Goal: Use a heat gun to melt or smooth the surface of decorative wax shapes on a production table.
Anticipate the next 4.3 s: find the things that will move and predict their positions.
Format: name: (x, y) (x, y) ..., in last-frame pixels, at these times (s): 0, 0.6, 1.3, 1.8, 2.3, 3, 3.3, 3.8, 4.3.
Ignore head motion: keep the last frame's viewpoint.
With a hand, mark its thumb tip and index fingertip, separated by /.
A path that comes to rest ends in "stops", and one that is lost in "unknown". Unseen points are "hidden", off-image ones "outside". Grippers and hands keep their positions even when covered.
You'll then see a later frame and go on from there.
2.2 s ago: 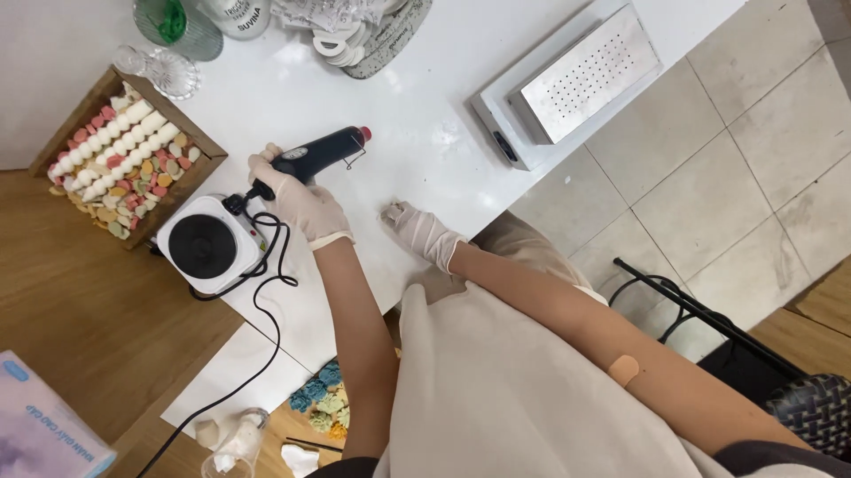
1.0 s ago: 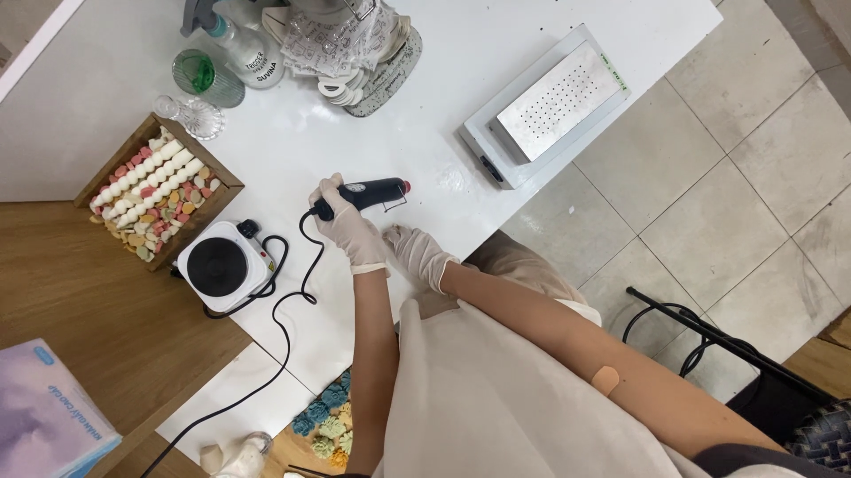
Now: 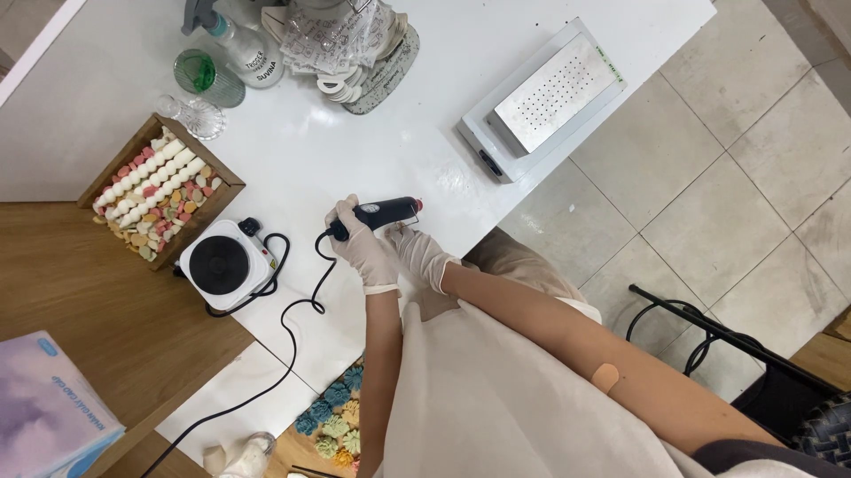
black heat gun with red nozzle: (376, 214) (370, 212) (302, 174) (340, 192) (329, 171) (341, 157) (362, 163) (345, 169) (363, 197)
left hand: (343, 204)/(347, 203) (332, 203)/(339, 201) (256, 172)/(267, 171) (298, 183)/(308, 183) (289, 167)/(301, 167) (294, 150)/(306, 150) (313, 149)/(325, 150) (300, 160)/(310, 161) (324, 186)/(333, 185)
right hand: (394, 254)/(389, 233) (407, 266)/(387, 230) (403, 251)/(399, 241) (409, 250)/(396, 235) (406, 257)/(395, 240) (410, 260)/(397, 244) (404, 236)/(401, 228) (400, 248)/(384, 222) (386, 238)/(381, 233)

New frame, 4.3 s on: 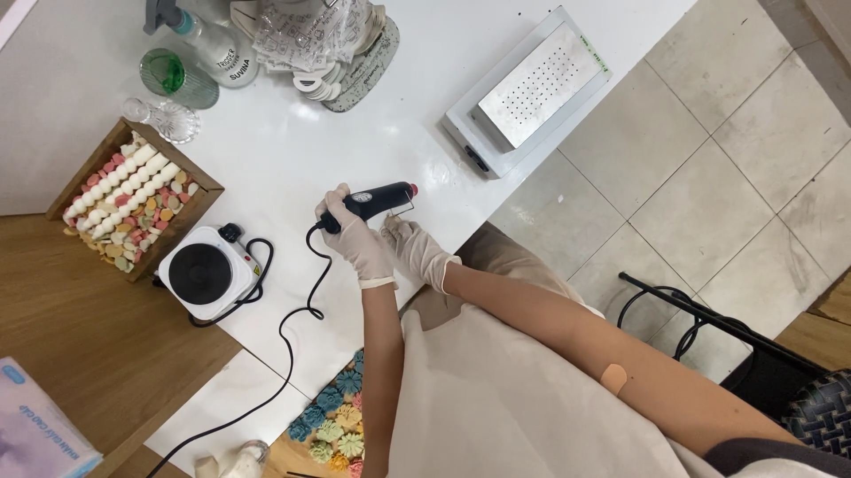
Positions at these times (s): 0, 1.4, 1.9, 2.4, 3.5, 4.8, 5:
black heat gun with red nozzle: (370, 203) (398, 197) (301, 183) (200, 160) (195, 124) (217, 112) (213, 117)
crumpled stained tissue: (390, 223) (402, 226) (441, 233) (357, 130) (359, 167) (364, 112) (363, 133)
left hand: (329, 193)/(338, 192) (360, 180)/(368, 180) (273, 197)/(282, 196) (246, 235)/(254, 234) (236, 226)/(246, 223) (251, 211)/(258, 211) (248, 211)/(250, 219)
right hand: (389, 240)/(383, 235) (389, 255)/(390, 235) (446, 241)/(431, 232) (357, 140)/(357, 135) (375, 172)/(352, 175) (361, 122)/(361, 121) (362, 144)/(362, 140)

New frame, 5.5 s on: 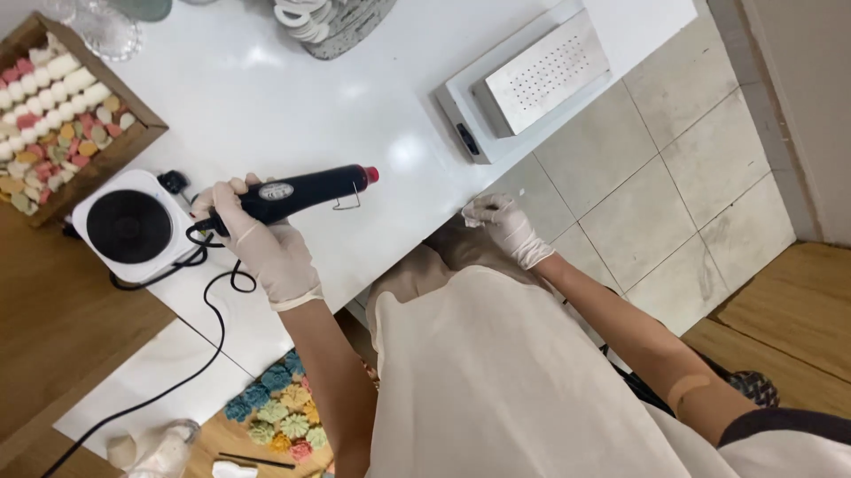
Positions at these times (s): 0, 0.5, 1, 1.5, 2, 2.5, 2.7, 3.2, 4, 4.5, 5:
black heat gun with red nozzle: (293, 194) (371, 261) (320, 295) (297, 338) (287, 354) stops
gray appliance with perforated metal top: (532, 78) (532, 78) (532, 78) (532, 78) (532, 78) (480, 143) (480, 145) (425, 153) (253, 173) (266, 169) (251, 168)
crumpled stained tissue: (475, 212) (539, 206) (516, 162) (593, 66) hidden hidden hidden hidden hidden hidden (108, 94)
left hand: (224, 186)/(220, 197) (265, 215)/(298, 211) (247, 264)/(273, 261) (232, 322)/(252, 313) (288, 292)/(284, 293) (399, 172)/(407, 179) (404, 177)/(415, 190) (354, 232)/(370, 213) (295, 258)/(312, 240) (301, 247)/(320, 234) (310, 266)/(315, 266)
right hand: (476, 221)/(470, 216) (551, 213)/(537, 188) (518, 151)/(516, 152) (581, 46)/(585, 43) (580, 22)/(558, 61) (541, 54)/(545, 97) (542, 47)/(544, 90) (428, 23)/(449, 44) (110, 153)/(145, 131) (133, 145)/(160, 128) (121, 68)/(69, 79)

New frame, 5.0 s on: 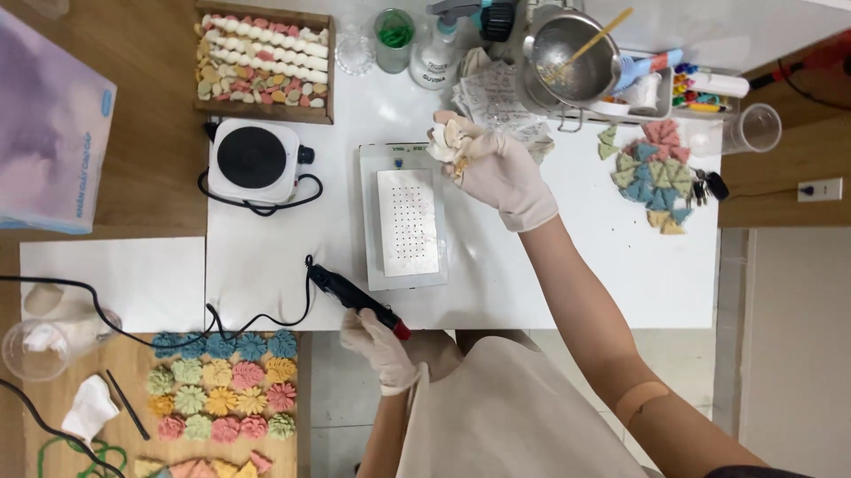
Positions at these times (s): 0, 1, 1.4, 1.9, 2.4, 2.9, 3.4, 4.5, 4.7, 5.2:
black heat gun with red nozzle: (356, 299) (356, 299) (360, 293) (331, 306) (331, 156) (360, 122) (372, 112) (378, 86) (376, 85) (381, 76)
crumpled stained tissue: (448, 143) (639, 308) (703, 329) (649, 329) (540, 308) (521, 283) (452, 268) (423, 244) stops
left hand: (370, 308)/(362, 309) (391, 347)/(377, 341) (343, 283)/(318, 296) (308, 297)/(292, 281) (304, 132)/(296, 114) (366, 100)/(347, 75) (374, 73)/(357, 50) (378, 31)/(377, 27) (374, 27)/(373, 30) (379, 16)/(378, 19)
right hand: (475, 143)/(436, 121) (660, 299)/(644, 280) (730, 320)/(706, 334) (678, 321)/(652, 328) (562, 295)/(552, 306) (542, 264)/(529, 274) (469, 262)/(454, 266) (407, 261)/(416, 245) (417, 263)/(412, 237) (413, 247)/(415, 240)

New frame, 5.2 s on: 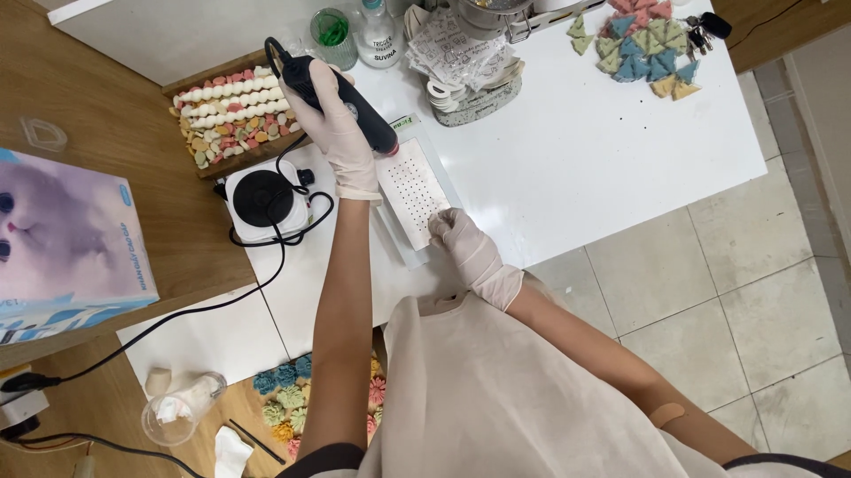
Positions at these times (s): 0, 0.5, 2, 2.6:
black heat gun with red nozzle: (344, 106) (360, 97) (383, 121) (388, 117)
left hand: (315, 67)/(318, 67) (330, 57)/(335, 56) (364, 86)/(362, 83) (368, 83)/(366, 79)

